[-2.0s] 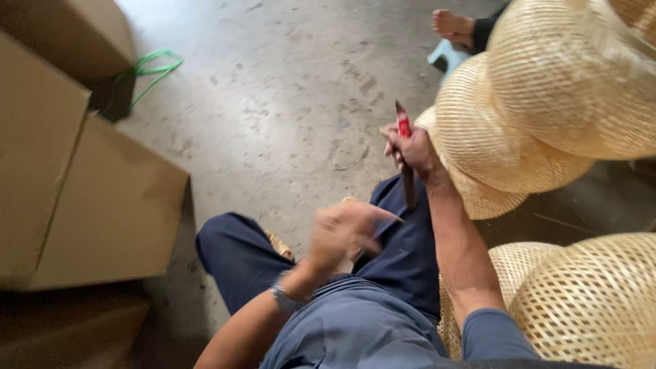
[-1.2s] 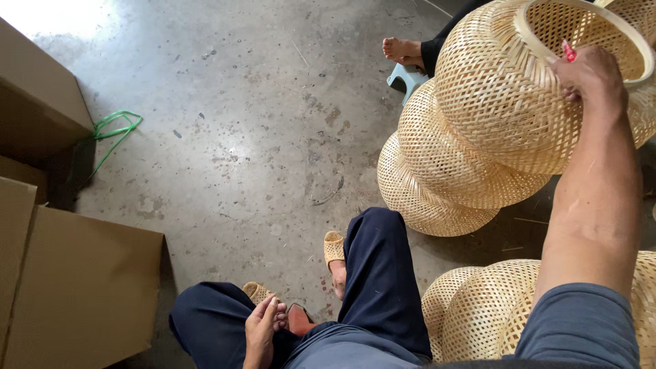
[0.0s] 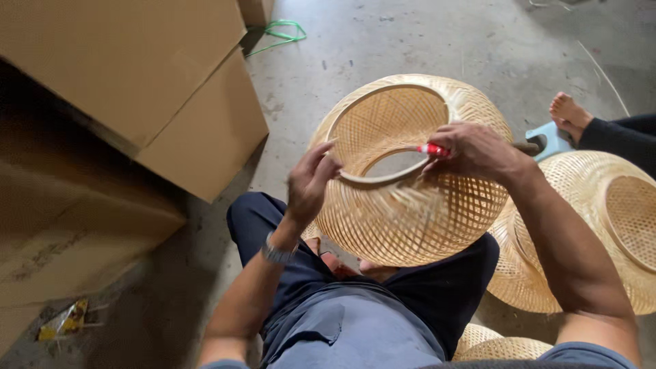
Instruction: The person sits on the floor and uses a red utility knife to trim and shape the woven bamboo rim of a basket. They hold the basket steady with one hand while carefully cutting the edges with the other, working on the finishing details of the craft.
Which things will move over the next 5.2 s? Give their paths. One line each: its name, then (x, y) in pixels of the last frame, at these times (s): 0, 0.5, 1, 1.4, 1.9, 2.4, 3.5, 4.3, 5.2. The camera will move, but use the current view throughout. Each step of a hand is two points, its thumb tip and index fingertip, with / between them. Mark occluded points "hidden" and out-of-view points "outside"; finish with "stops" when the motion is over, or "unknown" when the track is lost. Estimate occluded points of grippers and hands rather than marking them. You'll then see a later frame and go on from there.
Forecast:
red-taped knife with wooden handle: (461, 151) (422, 202) (496, 212) (482, 223) (485, 237) (478, 205) (470, 202) (488, 221) (455, 202)
round woven bamboo basket: (410, 169) (389, 167) (410, 131) (410, 138) (410, 139) (424, 149) (414, 147) (409, 146) (401, 142)
left hand: (328, 161)/(332, 146) (370, 97)/(392, 92) (397, 113)/(413, 119) (408, 116)/(425, 122) (414, 137)/(420, 130) (426, 156)/(432, 153) (424, 160)/(432, 153) (421, 149)/(423, 140) (416, 150)/(424, 143)
right hand: (428, 174)/(434, 159) (390, 212)/(393, 194) (470, 193)/(499, 170) (460, 203)/(482, 182) (461, 217)/(476, 207) (451, 194)/(455, 187) (445, 191)/(449, 181) (461, 202)/(472, 190) (432, 187)/(438, 181)

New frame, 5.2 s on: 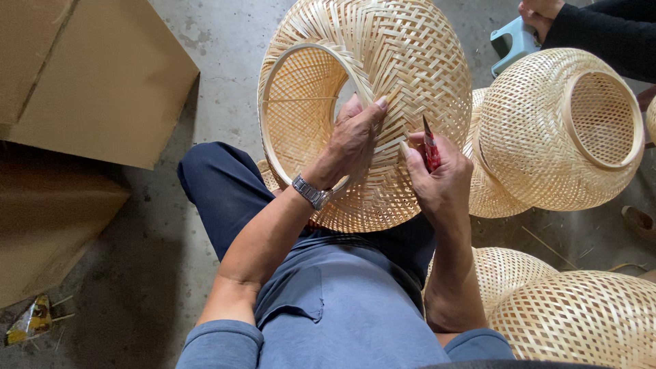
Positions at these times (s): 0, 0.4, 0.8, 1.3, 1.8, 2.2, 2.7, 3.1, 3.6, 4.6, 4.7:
red-taped knife with wooden handle: (434, 161) (472, 168) (469, 173) (461, 176) (444, 193) (475, 197) (476, 200) (450, 175) (444, 163) (476, 174) (470, 172)
round woven bamboo basket: (366, 113) (366, 110) (364, 111) (372, 114) (354, 106) (380, 116) (365, 111) (373, 119) stops
left hand: (382, 100)/(391, 89) (373, 91)/(378, 92) (363, 68)/(376, 78) (362, 74)/(379, 94) (367, 99)/(384, 111) (384, 106)/(392, 113) (384, 120)/(379, 129) (383, 130)/(381, 136) (385, 134)/(384, 136) (387, 147)/(389, 141) (387, 152)/(390, 142)
right hand: (407, 146)/(412, 138) (445, 147)/(450, 135) (441, 156)/(459, 146) (426, 166)/(466, 132) (410, 190)/(444, 153) (449, 180)/(474, 157) (447, 178)/(463, 167) (424, 164)/(430, 144) (414, 169)/(425, 140) (439, 162)/(453, 135) (435, 159)/(446, 134)

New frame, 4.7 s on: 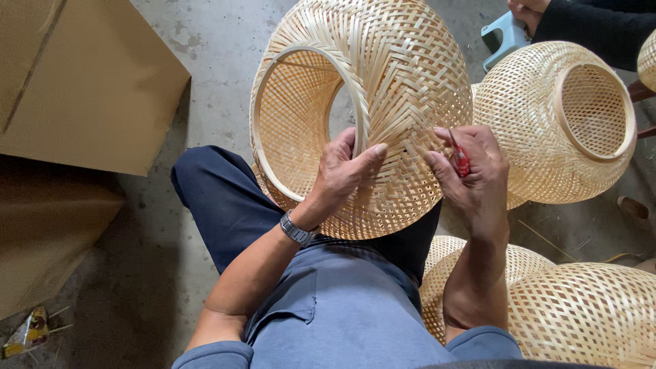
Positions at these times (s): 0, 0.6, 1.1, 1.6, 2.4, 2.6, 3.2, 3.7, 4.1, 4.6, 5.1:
red-taped knife with wooden handle: (462, 165) (427, 173) (428, 176) (478, 136) (473, 185) (465, 187) (434, 179) (445, 163) (441, 153) (438, 151) (445, 157)
left hand: (380, 148)/(383, 138) (382, 150)/(383, 151) (383, 155)/(382, 153) (374, 105)/(379, 121) (381, 140)/(380, 141) (379, 142)/(380, 142) (379, 146)/(382, 141) (383, 155)/(380, 140) (382, 157)/(382, 139) (382, 157)/(382, 142) (379, 163)/(378, 144)
right hand: (427, 153)/(438, 128) (398, 178)/(408, 140) (400, 180)/(412, 139) (448, 129)/(466, 94) (440, 169)/(461, 153) (436, 169)/(445, 152) (413, 170)/(421, 144) (410, 172)/(422, 140) (406, 173)/(421, 134) (405, 172)/(418, 136) (422, 142)/(425, 133)

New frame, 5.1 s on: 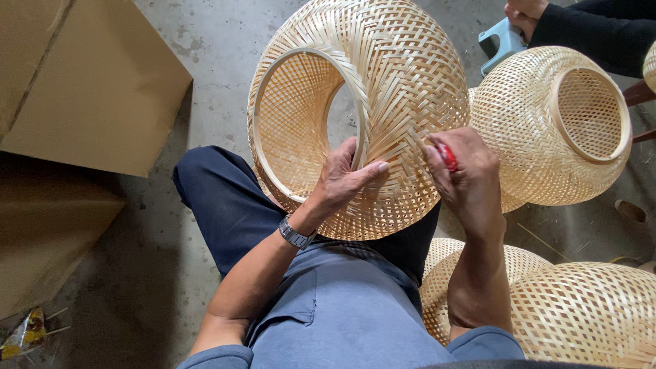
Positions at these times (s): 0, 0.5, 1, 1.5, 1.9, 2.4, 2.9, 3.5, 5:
red-taped knife with wooden handle: (449, 160) (423, 154) (466, 162) (472, 177) (456, 198) (471, 203) (474, 210) (458, 182) (456, 168)
round woven bamboo basket: (359, 117) (356, 117) (355, 118) (347, 104) (343, 119) (355, 119) (354, 119) (353, 118) (342, 115)
left hand: (383, 165)/(381, 147) (383, 167)/(382, 148) (376, 154)/(381, 154) (391, 144)/(396, 136) (388, 148)/(395, 135) (382, 140)/(393, 129) (398, 141)/(392, 130) (402, 161)/(393, 133) (380, 146)/(373, 165)
right hand: (426, 146)/(429, 137) (412, 154)/(416, 134) (435, 145)/(438, 132) (456, 160)/(457, 162) (438, 182)/(440, 190) (474, 173)/(462, 176) (481, 176)/(480, 150) (449, 177)/(455, 154) (427, 167)/(433, 137)

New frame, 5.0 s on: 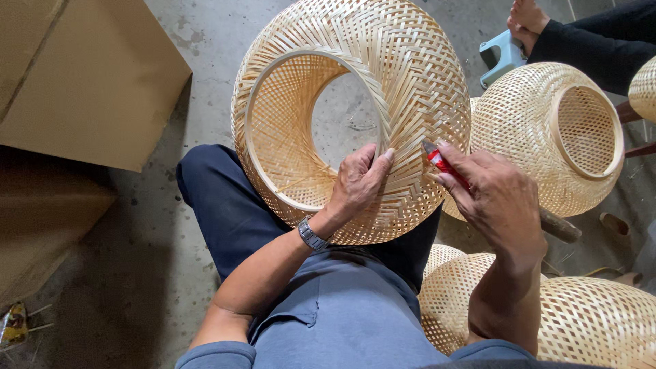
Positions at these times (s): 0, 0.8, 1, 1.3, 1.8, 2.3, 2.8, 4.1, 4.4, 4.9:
red-taped knife with wooden handle: (466, 178) (468, 131) (471, 120) (469, 122) (467, 128) (487, 153) (496, 167) (474, 176) (473, 173) (481, 175)
left hand: (389, 152)/(381, 171) (386, 155)/(385, 162) (383, 155)/(387, 159) (388, 155)/(393, 152) (387, 150)/(391, 154) (388, 151)/(388, 158) (387, 153)/(383, 165) (378, 155)/(376, 171) (379, 154)/(371, 176) (378, 154)/(370, 177)
right hand: (437, 177)/(443, 146) (430, 132)/(429, 116) (426, 124)/(430, 105) (425, 124)/(432, 107) (425, 128)/(430, 107) (451, 144)/(456, 126) (425, 160)/(431, 134) (410, 177)/(406, 151) (409, 178)/(406, 154) (412, 173)/(414, 146)

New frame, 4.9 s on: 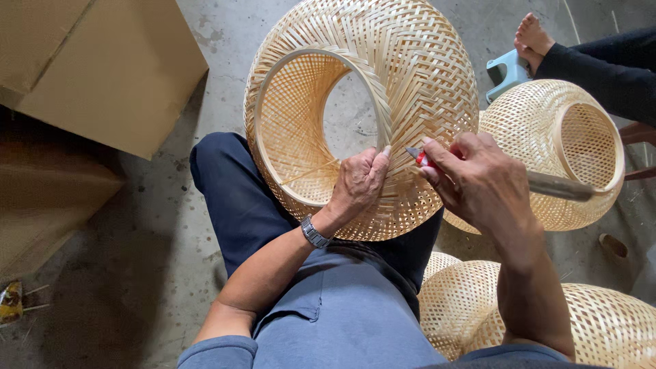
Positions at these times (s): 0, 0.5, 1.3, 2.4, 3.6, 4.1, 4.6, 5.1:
red-taped knife with wooden handle: (487, 173) (471, 164) (464, 157) (479, 155) (447, 187) stops
left hand: (387, 150)/(377, 173) (387, 151)/(378, 171) (386, 151)/(377, 171) (387, 159)/(396, 154) (390, 167)/(390, 164) (387, 168)/(391, 159) (380, 165)/(385, 156) (380, 166)/(385, 155)
right hand: (419, 168)/(423, 142) (419, 180)/(411, 148) (408, 174)/(410, 143) (446, 150)/(455, 126) (408, 185)/(409, 151) (409, 189)/(408, 154) (405, 193)/(406, 155) (400, 186)/(404, 160)

